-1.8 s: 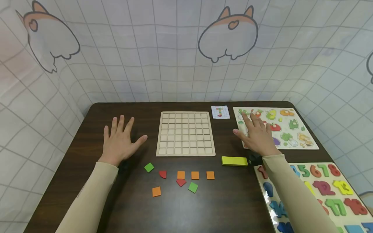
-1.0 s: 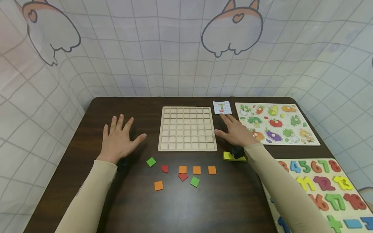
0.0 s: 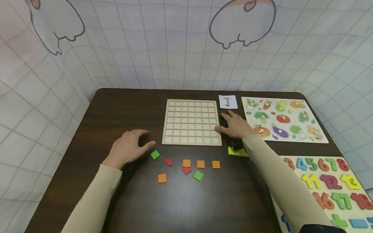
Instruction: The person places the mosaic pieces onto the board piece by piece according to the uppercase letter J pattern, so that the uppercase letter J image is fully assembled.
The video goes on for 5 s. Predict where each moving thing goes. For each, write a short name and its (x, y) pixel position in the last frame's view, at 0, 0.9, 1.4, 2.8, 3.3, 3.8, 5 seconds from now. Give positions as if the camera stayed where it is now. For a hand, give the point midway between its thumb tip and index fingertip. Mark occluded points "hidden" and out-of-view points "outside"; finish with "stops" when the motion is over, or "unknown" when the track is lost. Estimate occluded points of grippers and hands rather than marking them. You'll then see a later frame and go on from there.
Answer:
orange square tile: (186, 163) (186, 163) (188, 162) (181, 114) (186, 109) stops
left hand: (152, 136) (184, 159) (190, 160) (183, 115) (187, 109) (188, 109) (207, 161)

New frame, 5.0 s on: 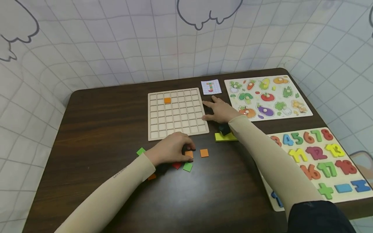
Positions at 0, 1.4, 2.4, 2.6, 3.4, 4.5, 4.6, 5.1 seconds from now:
orange square tile: (189, 155) (180, 117) (182, 100) stops
left hand: (193, 153) (183, 117) (184, 100) (184, 100) (183, 101) (177, 144) (180, 149) (188, 167)

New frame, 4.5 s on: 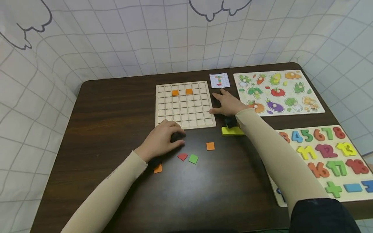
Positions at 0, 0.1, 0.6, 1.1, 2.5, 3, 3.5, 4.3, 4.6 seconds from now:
green square tile: (194, 159) (194, 159) (193, 159) (192, 151) (182, 95) stops
left hand: (184, 137) (187, 142) (195, 159) (194, 150) (184, 94) (185, 95) (181, 101) (200, 143) (210, 147)

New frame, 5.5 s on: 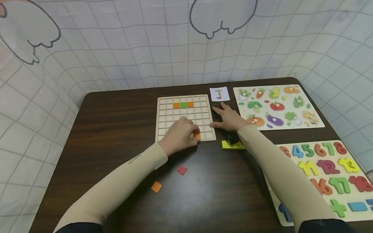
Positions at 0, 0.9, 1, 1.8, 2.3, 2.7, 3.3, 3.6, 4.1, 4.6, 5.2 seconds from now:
orange square tile: (197, 137) (184, 111) stops
green square tile: (149, 156) (149, 156) (149, 156) (149, 156) (149, 156) (149, 156) (148, 156) (154, 145) (172, 123) (185, 117) (185, 116)
left hand: (197, 136) (185, 111) (185, 111) (182, 114) (175, 133) (156, 154) (149, 155) (155, 145) (173, 123) (185, 117) (179, 133)

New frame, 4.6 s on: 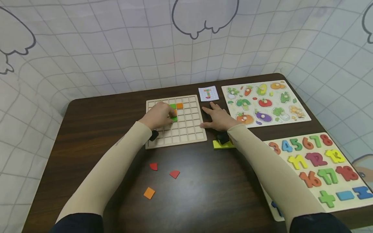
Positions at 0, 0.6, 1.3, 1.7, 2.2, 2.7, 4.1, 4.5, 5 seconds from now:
orange square tile: (149, 193) (149, 193) (149, 193) (150, 191) (154, 189) (160, 165) (175, 125) stops
left hand: (175, 119) (169, 136) (153, 186) (151, 189) (155, 186) (161, 165) (175, 126) (170, 140) (173, 171)

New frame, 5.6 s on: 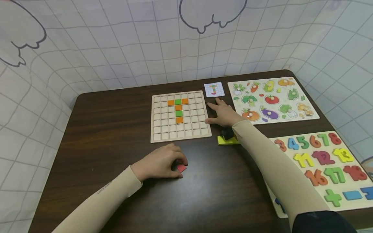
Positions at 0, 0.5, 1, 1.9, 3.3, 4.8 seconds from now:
red quarter-circle tile: (181, 168) (180, 161) (180, 158) (180, 128) stops
red quarter-circle tile: hidden hidden hidden hidden (158, 158) (164, 143)
left hand: (183, 168) (184, 161) (183, 157) (181, 128) (166, 157) (167, 143)

